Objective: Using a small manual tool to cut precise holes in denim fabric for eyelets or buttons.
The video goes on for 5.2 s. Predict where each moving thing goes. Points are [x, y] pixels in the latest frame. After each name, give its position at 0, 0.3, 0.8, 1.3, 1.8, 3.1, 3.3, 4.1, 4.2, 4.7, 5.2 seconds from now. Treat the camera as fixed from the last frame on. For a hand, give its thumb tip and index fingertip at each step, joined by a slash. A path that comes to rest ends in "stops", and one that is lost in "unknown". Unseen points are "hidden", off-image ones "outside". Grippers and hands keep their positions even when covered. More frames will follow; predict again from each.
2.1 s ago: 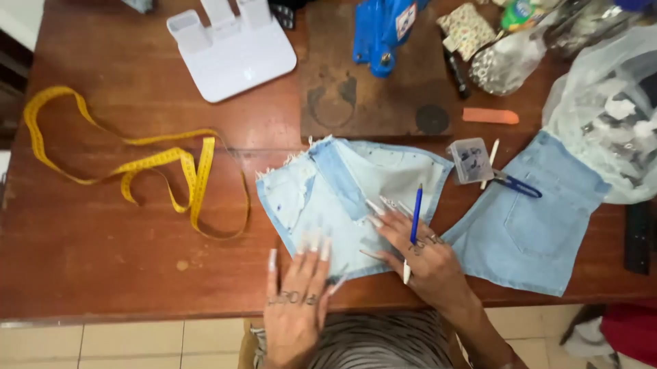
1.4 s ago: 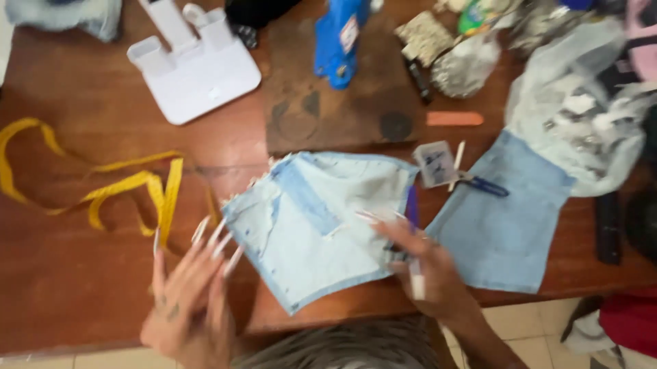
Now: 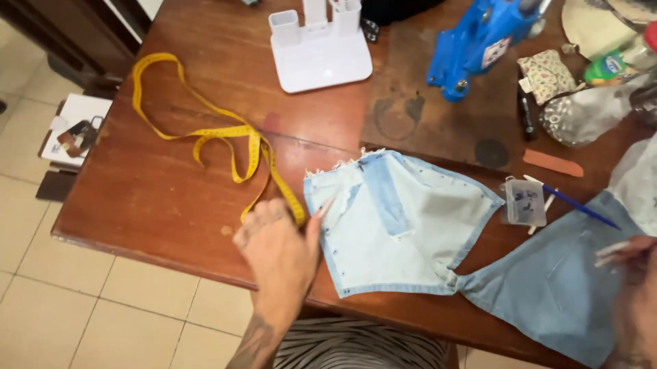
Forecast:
light blue denim shorts: [400, 225] [400, 225] [421, 256] [423, 274] [425, 266] [428, 248] [419, 252] [419, 248] [423, 252] [432, 241] [418, 242]
blue-handled thread snips: hidden [556, 255] [491, 291] [479, 193] [469, 195] [470, 203] [436, 214] [431, 207] [435, 212] [500, 197] [465, 202]
yellow measuring tape: [218, 133] [230, 124] stops
left hand: [320, 215]/[284, 212] [300, 197]/[271, 197] [376, 244]/[361, 216] [397, 217]/[396, 178] [417, 195]/[450, 169] [402, 191]/[417, 184] [405, 190]/[417, 184] [401, 206]/[430, 185] [407, 196]/[431, 182] [404, 188]/[428, 180] [401, 164]/[399, 156]
right hand: [653, 237]/[627, 240] [515, 242]/[543, 253] [465, 303]/[484, 274] [446, 206]/[459, 186] [450, 196]/[448, 190] [461, 209]/[470, 193] [430, 222]/[448, 211] [425, 217]/[448, 211] [428, 218]/[447, 210] [484, 205]/[498, 195] [451, 208]/[462, 207]

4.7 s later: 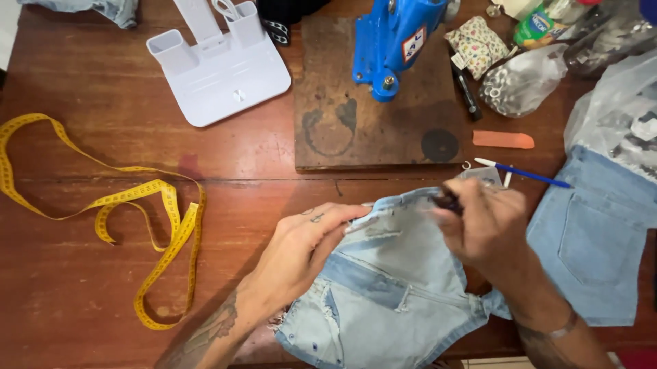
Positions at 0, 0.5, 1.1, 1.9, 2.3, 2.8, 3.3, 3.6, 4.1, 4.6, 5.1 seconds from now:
light blue denim shorts: [388, 282] [376, 280] [376, 299] [384, 302] [381, 299] [385, 293] [382, 286] [379, 287] [378, 272] [373, 271] [370, 274]
blue-handled thread snips: [448, 201] [415, 214] [362, 247] [412, 215] [406, 208] [424, 198] [420, 185] [406, 200] [404, 172] [397, 207] [391, 213]
left hand: [342, 227]/[365, 209] [332, 196]/[328, 186] [330, 227]/[312, 213] [356, 271]/[374, 211] [353, 242]/[366, 228] [352, 231]/[359, 227] [349, 229]/[363, 207] [342, 232]/[356, 205] [338, 206]/[348, 196] [331, 208]/[340, 202] [338, 216]/[335, 212]
right hand: [433, 217]/[445, 197] [401, 229]/[413, 219] [358, 262]/[381, 237] [391, 231]/[381, 225] [386, 221]/[389, 217] [392, 211]/[393, 208] [393, 204]/[399, 203] [380, 217]/[386, 212] [377, 184]/[384, 184] [366, 213]/[356, 178] [361, 204]/[357, 202]

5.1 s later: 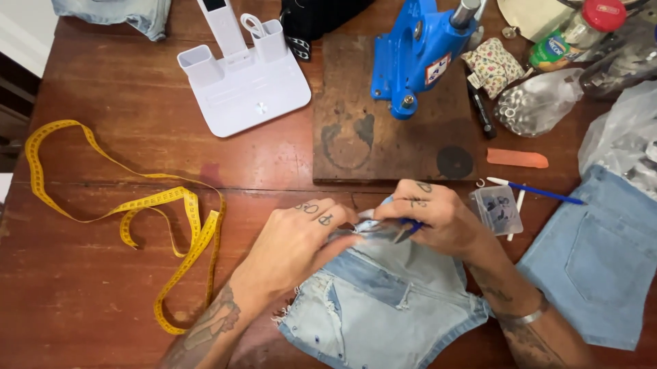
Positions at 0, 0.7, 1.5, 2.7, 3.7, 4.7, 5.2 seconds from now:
blue-handled thread snips: [407, 230] [453, 242] [402, 239] [384, 241] [382, 240] [400, 258] [404, 263]
left hand: [354, 230]/[351, 226] [332, 239]/[358, 223] [343, 249]/[365, 230] [350, 237]/[362, 241] [354, 240]/[367, 239] [361, 267]/[365, 219] [364, 267]/[368, 226]
right hand: [377, 219]/[373, 217] [441, 254]/[443, 247] [402, 249]/[432, 234] [390, 254]/[404, 235] [391, 258]/[397, 227] [404, 222]/[376, 212] [393, 236]/[379, 217]

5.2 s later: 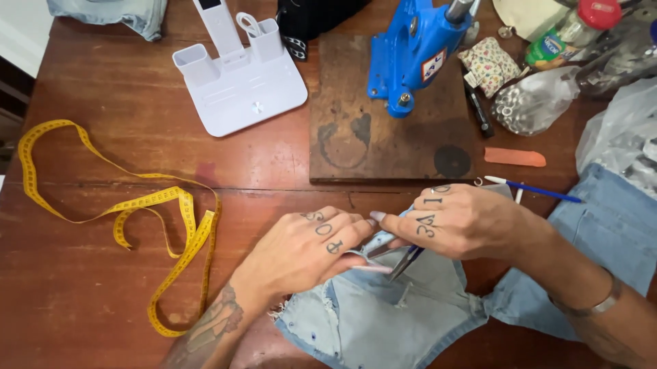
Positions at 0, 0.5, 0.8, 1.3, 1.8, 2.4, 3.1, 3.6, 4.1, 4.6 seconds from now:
blue-handled thread snips: [407, 260] [406, 261] [460, 230] [427, 253] [419, 266] [431, 271] [413, 243] [395, 235] stops
left hand: [367, 265]/[370, 224] [348, 243]/[368, 232] [343, 240]/[365, 221] [351, 233]/[370, 224] [349, 232]/[368, 219] [349, 235]/[368, 220] [346, 238]/[368, 221] [347, 238]/[368, 223] [348, 238]/[370, 224] [347, 233]/[369, 222]
right hand: [395, 234]/[381, 214] [396, 236]/[378, 211] [428, 241]/[438, 205] [411, 268]/[414, 250] [408, 281]/[414, 271] [426, 276]/[428, 287] [418, 256]/[437, 242] [401, 248]/[423, 225] stops

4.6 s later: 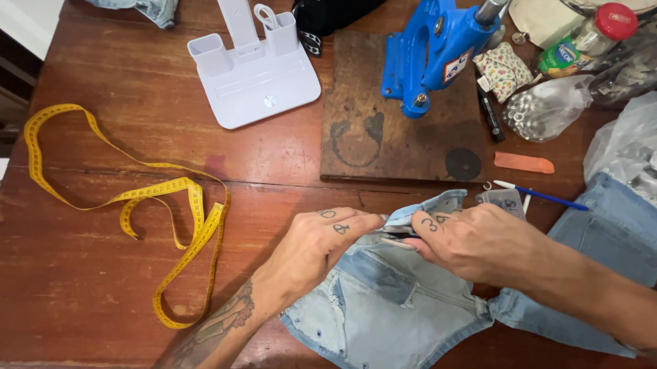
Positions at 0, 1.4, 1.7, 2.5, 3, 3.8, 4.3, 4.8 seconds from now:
light blue denim shorts: [390, 285] [393, 286] [397, 285] [397, 284] [397, 279] [407, 285] [410, 290] [415, 287]
blue-handled thread snips: [402, 234] [396, 234] [396, 233] [391, 226] [480, 184] [469, 186] [479, 165] [454, 189]
left hand: [361, 231]/[382, 221] [365, 231]/[381, 222] [366, 230]/[384, 221] [368, 227]/[379, 217] [357, 213]/[373, 206] [365, 220]/[364, 167] [399, 243]/[413, 205] [386, 240]/[402, 215]
right hand: [407, 245]/[431, 229] [400, 251]/[423, 232] [403, 250]/[421, 233] [399, 243]/[404, 234] [476, 197]/[475, 183] [460, 187]/[462, 206] [470, 160]/[455, 186] [480, 138]/[466, 173]

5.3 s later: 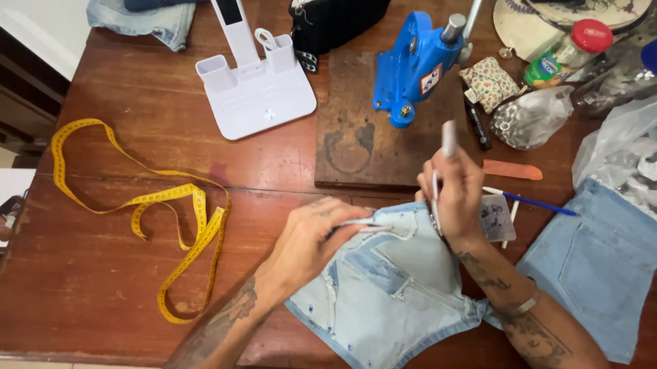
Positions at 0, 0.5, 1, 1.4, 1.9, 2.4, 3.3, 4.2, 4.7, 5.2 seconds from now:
light blue denim shorts: [390, 282] [383, 282] [378, 288] [375, 291] [369, 292] [370, 293] [370, 294] [363, 286] stops
blue-handled thread snips: [413, 214] [396, 232] [388, 239] [382, 240] [410, 271] [405, 265] [399, 276] [392, 262] [385, 255] [389, 268]
left hand: [361, 223]/[371, 213] [359, 233]/[368, 220] [358, 236]/[368, 226] [357, 237]/[365, 228] [358, 234]/[372, 219] [356, 233]/[371, 220] [356, 233]/[368, 218] [354, 231]/[359, 216] [344, 227]/[361, 213] [344, 226]/[360, 210]
right hand: [446, 147]/[437, 178] [390, 245]/[422, 220] [390, 252]/[422, 233] [384, 250]/[416, 228] [401, 254]/[421, 296] [396, 246]/[418, 289] [389, 250]/[407, 287] [392, 249]/[403, 291] [380, 242]/[396, 281] [378, 241]/[392, 284]

